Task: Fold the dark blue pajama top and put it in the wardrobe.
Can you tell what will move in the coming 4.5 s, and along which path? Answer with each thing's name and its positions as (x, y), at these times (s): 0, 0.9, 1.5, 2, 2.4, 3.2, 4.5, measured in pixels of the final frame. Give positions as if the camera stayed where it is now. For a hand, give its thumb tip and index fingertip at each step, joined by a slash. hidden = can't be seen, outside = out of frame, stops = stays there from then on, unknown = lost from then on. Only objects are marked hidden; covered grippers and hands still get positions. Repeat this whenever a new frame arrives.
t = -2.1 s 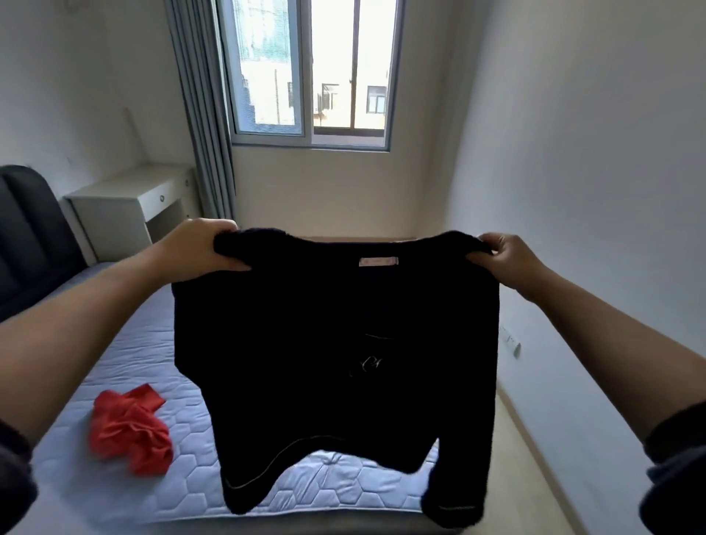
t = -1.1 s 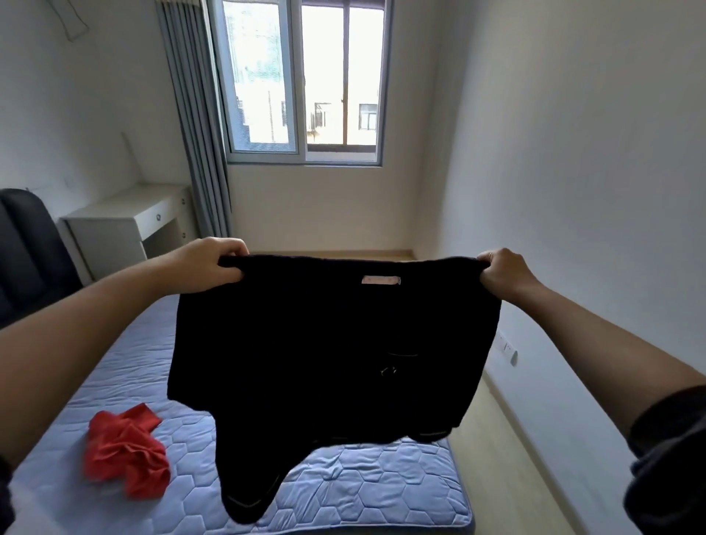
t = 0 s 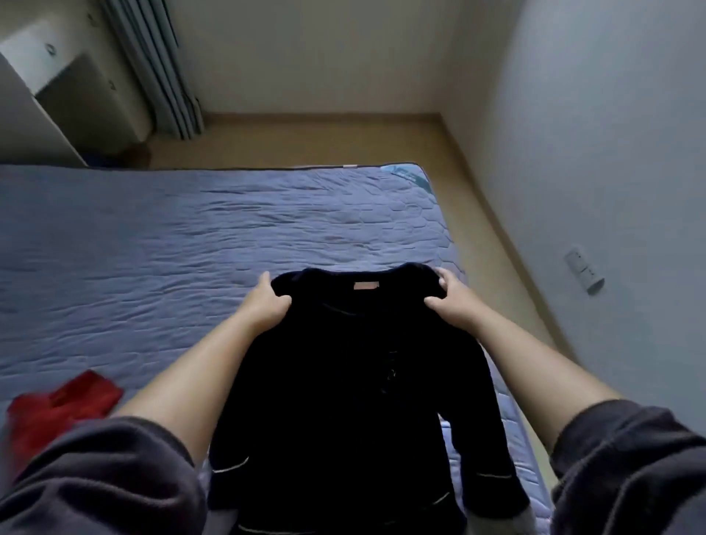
dark blue pajama top: (351, 403) (336, 424) (343, 432) (343, 431) (344, 433) (333, 422) (269, 378)
left hand: (285, 297)/(267, 272) (263, 532)/(242, 513) outside outside outside (210, 468)/(210, 470) (68, 394)/(63, 389)
right hand: (426, 300)/(435, 269) (423, 502)/(432, 469) (454, 501)/(462, 505) outside/(467, 508) outside (259, 463)/(263, 435) (204, 413)/(204, 383)

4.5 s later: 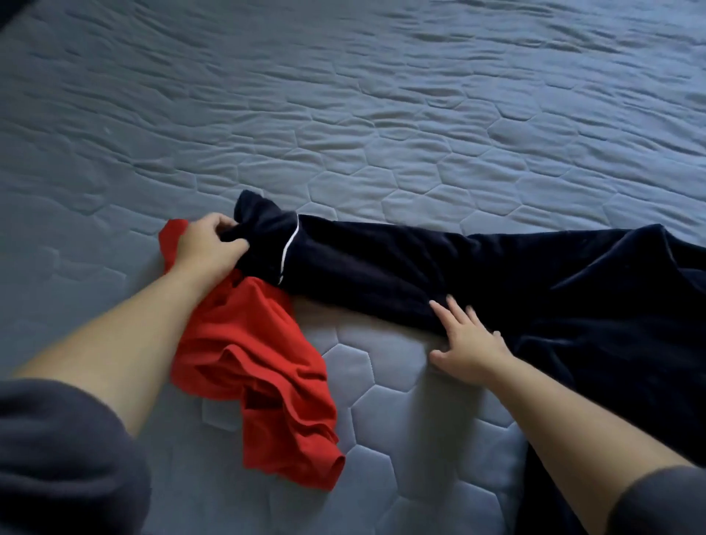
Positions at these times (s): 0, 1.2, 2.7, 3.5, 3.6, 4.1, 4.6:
dark blue pajama top: (629, 359) outside outside outside outside outside outside
left hand: (244, 241)/(238, 230) (673, 413)/(668, 354) (596, 383)/(568, 360) outside outside outside outside
right hand: (432, 351)/(430, 299) outside/(614, 308) outside outside outside outside outside

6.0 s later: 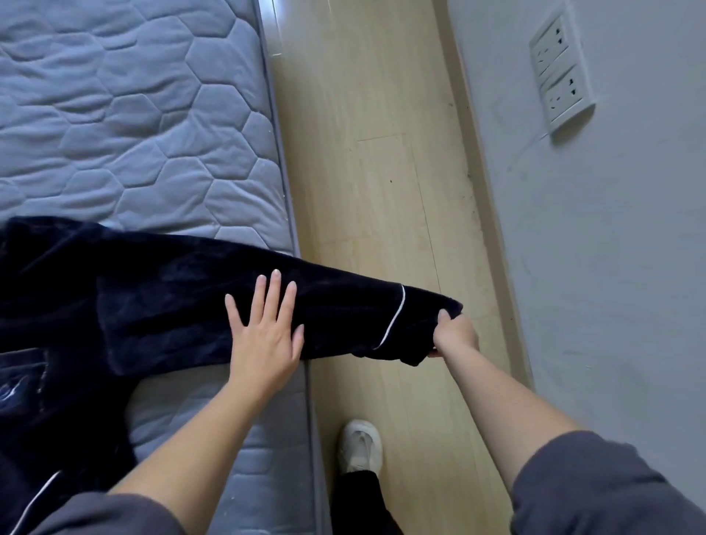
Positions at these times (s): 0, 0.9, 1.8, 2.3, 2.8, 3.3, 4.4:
dark blue pajama top: (39, 408) (49, 405) (17, 427) outside outside outside outside
left hand: (299, 325)/(287, 288) (280, 315)/(243, 280) (332, 312)/(330, 287) (364, 263)/(408, 297) (409, 305)/(411, 308) (241, 320)/(259, 330) outside
right hand: (445, 312)/(444, 323) (430, 298)/(409, 301) (467, 333)/(451, 260) (432, 324)/(425, 261) (405, 333)/(390, 315) (340, 333)/(286, 358) outside/(2, 480)

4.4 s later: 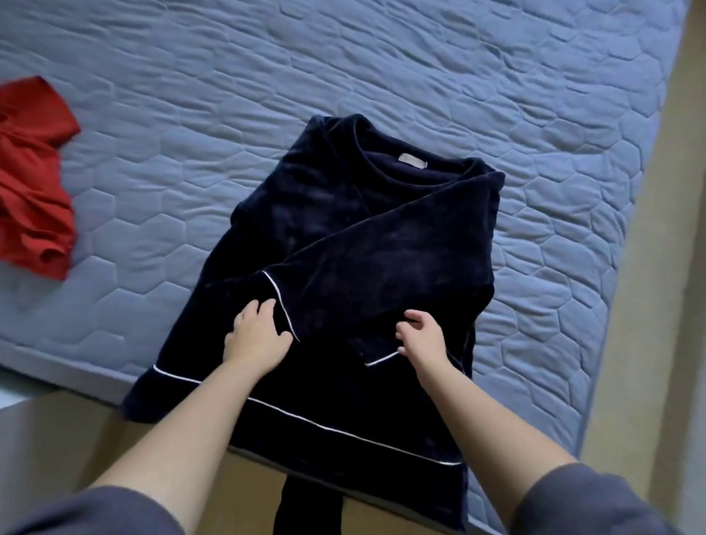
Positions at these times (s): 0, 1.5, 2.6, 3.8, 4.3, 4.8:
dark blue pajama top: (347, 298) (342, 313) (357, 313) (357, 264) (354, 276) (330, 342)
left hand: (283, 329)/(268, 295) (170, 401)/(155, 394) (143, 173)/(153, 168) (342, 341)/(328, 356) (352, 337)/(340, 344) (283, 368)/(275, 374)
right hand: (400, 326)/(405, 313) (446, 500)/(445, 494) (648, 333)/(659, 321) (439, 354)/(417, 307) (438, 406)/(431, 385) (354, 477)/(358, 474)

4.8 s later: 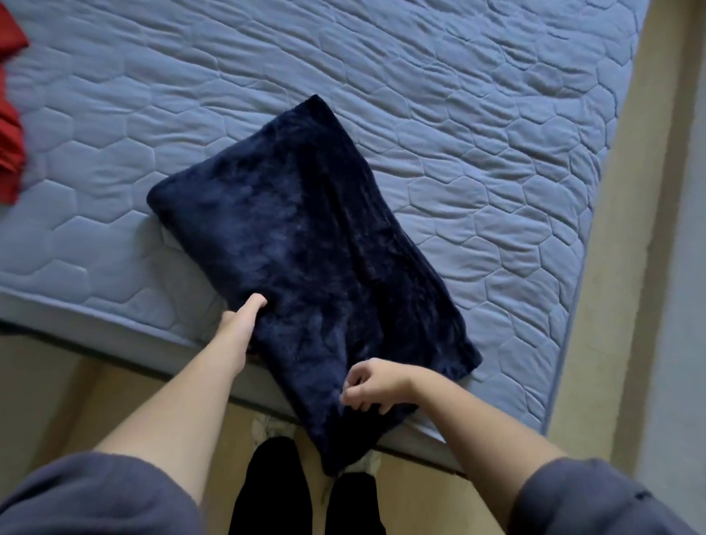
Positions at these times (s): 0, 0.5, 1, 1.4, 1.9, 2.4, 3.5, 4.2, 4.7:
dark blue pajama top: (314, 276) (314, 277) (325, 220) outside (370, 297) (384, 264) (375, 253) (371, 257) (404, 254)
left hand: (265, 297)/(256, 310) (246, 265)/(254, 283) (214, 138)/(243, 170) outside (288, 271)/(283, 287) (306, 193)/(308, 186) (344, 239)/(346, 197) (319, 217)/(304, 245) (256, 168)/(271, 191)
right hand: (341, 400)/(345, 398) (363, 222)/(382, 218) (411, 164)/(407, 165) (557, 107)/(539, 91) (426, 356)/(425, 349) (465, 256)/(459, 242) (373, 249)/(390, 216) (435, 269)/(431, 276) (578, 285)/(521, 287)

